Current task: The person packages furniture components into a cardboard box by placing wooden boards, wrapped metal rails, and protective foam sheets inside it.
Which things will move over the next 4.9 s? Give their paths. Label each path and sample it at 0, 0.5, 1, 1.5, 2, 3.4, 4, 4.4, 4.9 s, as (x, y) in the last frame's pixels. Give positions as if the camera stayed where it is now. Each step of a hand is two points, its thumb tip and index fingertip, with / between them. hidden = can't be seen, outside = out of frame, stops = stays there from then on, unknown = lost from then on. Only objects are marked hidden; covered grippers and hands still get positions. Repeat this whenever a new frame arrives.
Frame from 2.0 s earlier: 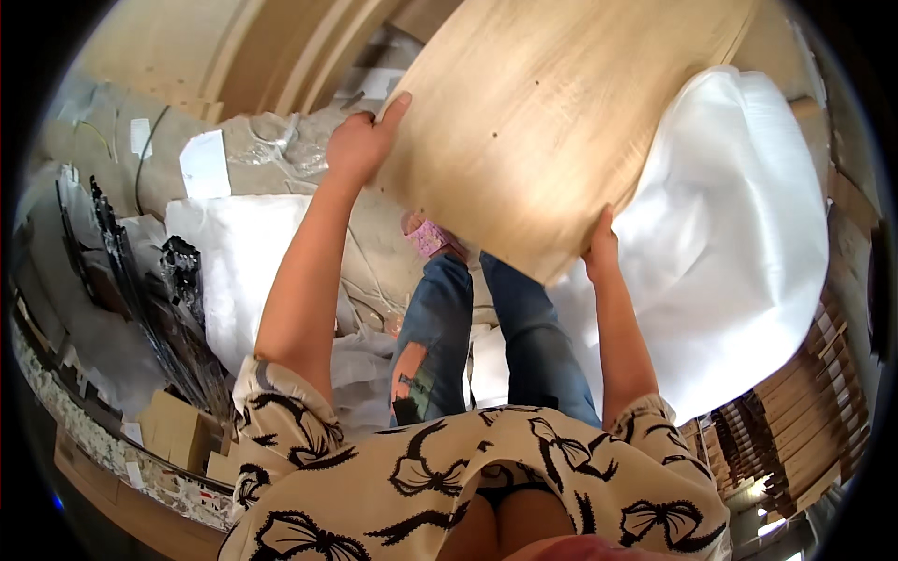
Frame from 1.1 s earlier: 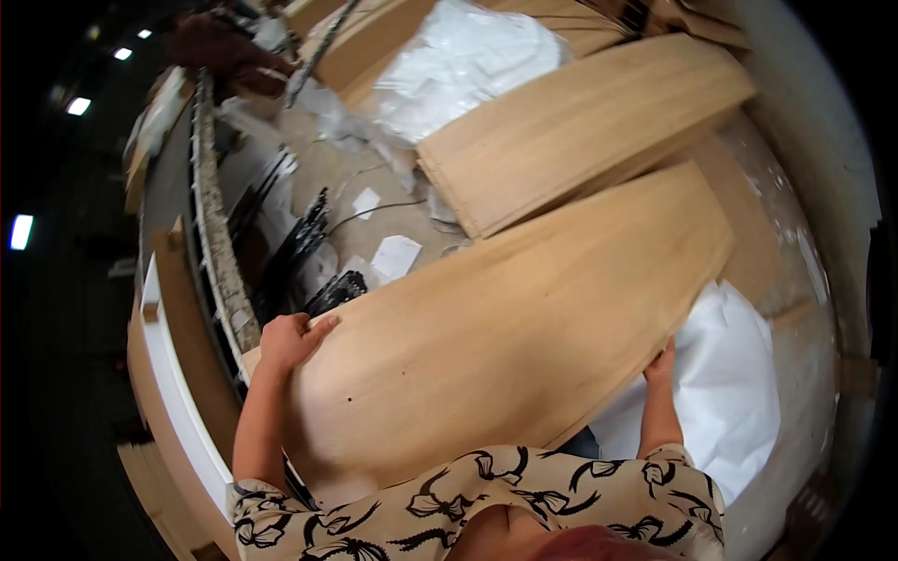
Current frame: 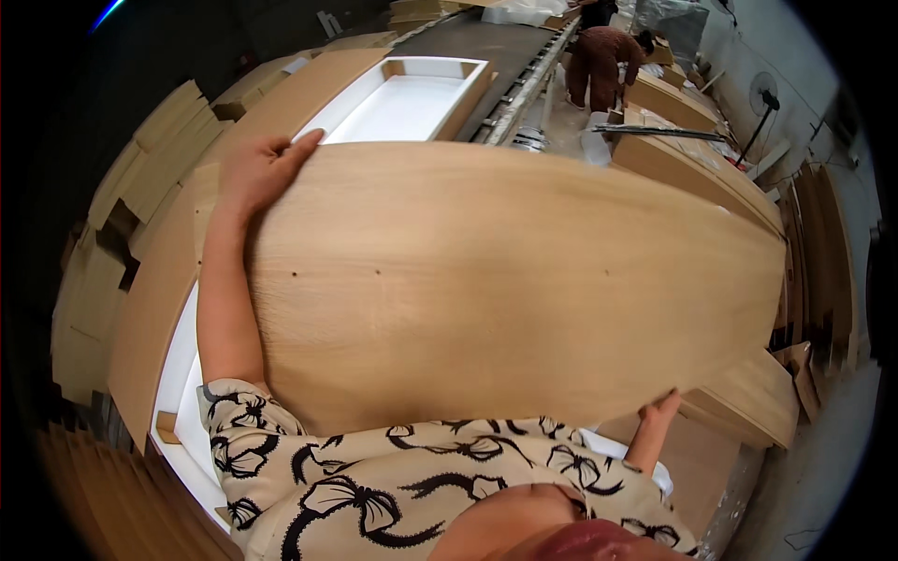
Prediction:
long light wooden board: (505, 288) (362, 245) (313, 221) (302, 239) (321, 218) (262, 320) (262, 320) (262, 320) (237, 331)
left hand: (321, 136)/(293, 164) (163, 315)/(165, 338) (121, 419)/(131, 442) (125, 402)/(133, 430) (141, 374)/(146, 399) (236, 500)/(229, 505) (268, 498)/(251, 487) (269, 490)/(254, 485) (267, 486)/(256, 479)
right hand: (673, 380)/(665, 366) (542, 194)/(529, 198) (403, 185)/(397, 190) (412, 195)/(405, 201) (396, 196)/(395, 204) (372, 214)/(368, 199) (263, 388)/(252, 389) (253, 481)/(246, 482) (251, 462)/(245, 462)

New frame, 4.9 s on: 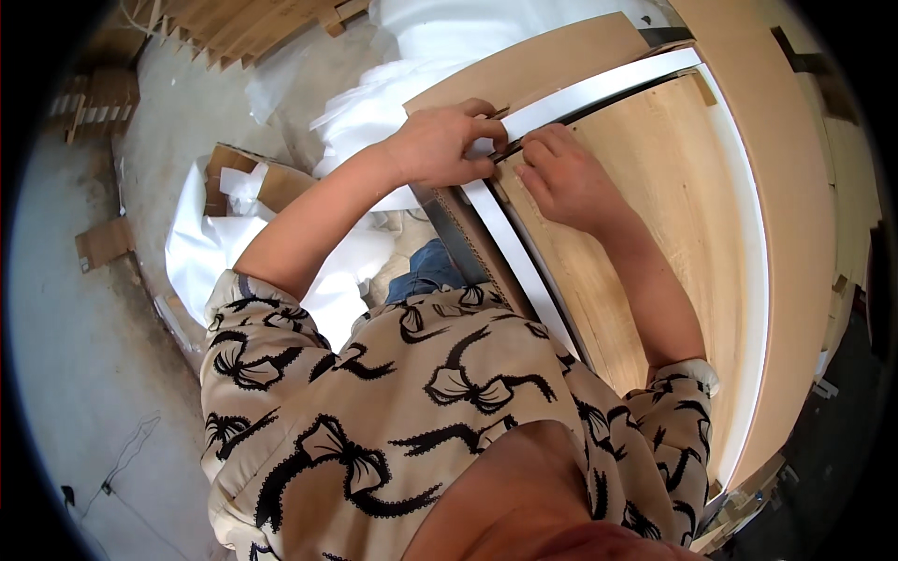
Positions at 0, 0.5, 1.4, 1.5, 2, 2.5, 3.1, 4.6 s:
long light wooden board: (681, 252) (659, 292) (703, 426) stops
large white foam sheet: (217, 252) (217, 252) (217, 252) (217, 252) (217, 252) (217, 252) (261, 410) (248, 434)
left hand: (476, 167)/(496, 150) (519, 161)/(536, 146) (634, 207)/(657, 189) (664, 267)/(681, 248) (517, 494)/(522, 492) (424, 465)/(424, 466) (417, 409)/(421, 404) (303, 385)/(302, 379)
right hand: (527, 169)/(531, 157) (632, 271)/(652, 251) (408, 417)/(405, 417) (347, 390)/(342, 391) (381, 401)/(381, 394) (286, 277)/(286, 268) (300, 379)/(302, 380) (218, 372)/(214, 344)

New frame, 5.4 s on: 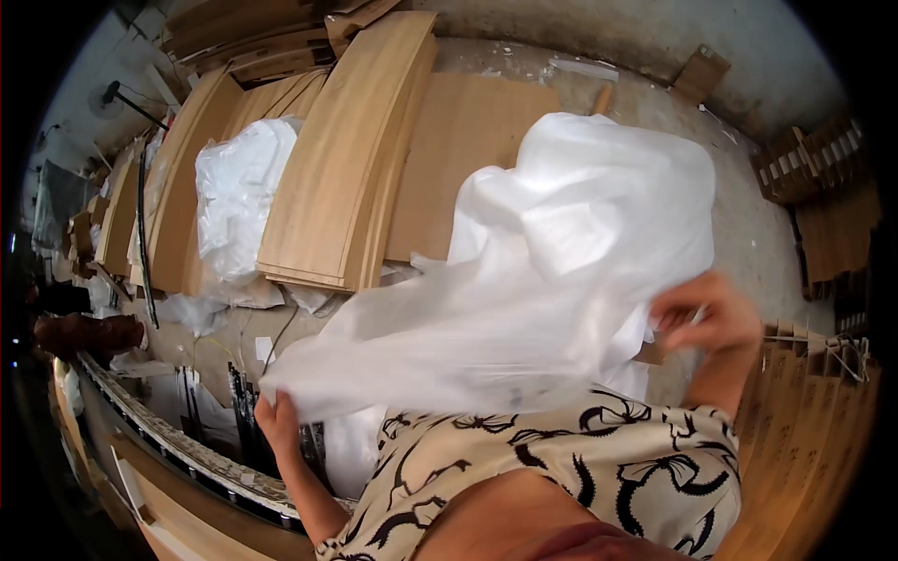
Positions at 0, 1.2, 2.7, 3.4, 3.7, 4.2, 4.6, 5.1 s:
large white foam sheet: (512, 302) (262, 461) (260, 543) (197, 505) (196, 501) (208, 513) (235, 525) (276, 549)
left hand: (280, 386)/(284, 380) outside outside (241, 557)/outside (241, 558)/(245, 560) outside outside outside
right hand: (694, 324)/(675, 304) (167, 96)/(164, 96) (124, 453)/(119, 433) (113, 446)/(117, 440) (99, 471)/(97, 467) (140, 477)/(136, 474) (158, 504)/(156, 515) (166, 502)/(164, 511)

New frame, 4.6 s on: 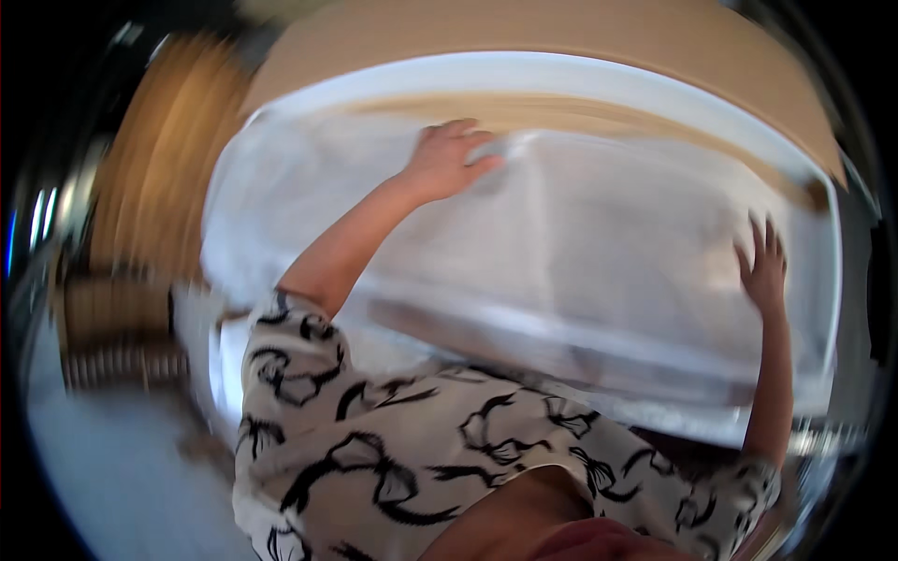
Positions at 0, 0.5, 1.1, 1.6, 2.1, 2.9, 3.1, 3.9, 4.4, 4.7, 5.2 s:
large white foam sheet: (526, 252) (432, 241) (376, 268) (346, 240) (466, 241) (654, 264) (672, 269) (657, 268) (669, 257) (672, 255) (662, 244)
left hand: (494, 163)/(486, 138) (346, 248)/(337, 237) (225, 291)/(228, 298) (250, 288)/(256, 279) (189, 242)/(178, 243) (656, 175)/(658, 140) (688, 187)/(685, 154) (666, 127)/(651, 120) (664, 131)/(654, 121) (694, 213)/(710, 181) (601, 180)/(595, 141)
right hand: (740, 247)/(752, 216) (730, 244)/(743, 217) (646, 250)/(651, 209) (572, 282)/(596, 233) (601, 269)/(635, 244) (832, 370)/(824, 370) (841, 365)/(833, 363) (834, 275)/(840, 271) (802, 282)/(801, 279) (849, 201)/(852, 198) (813, 199)/(822, 189)

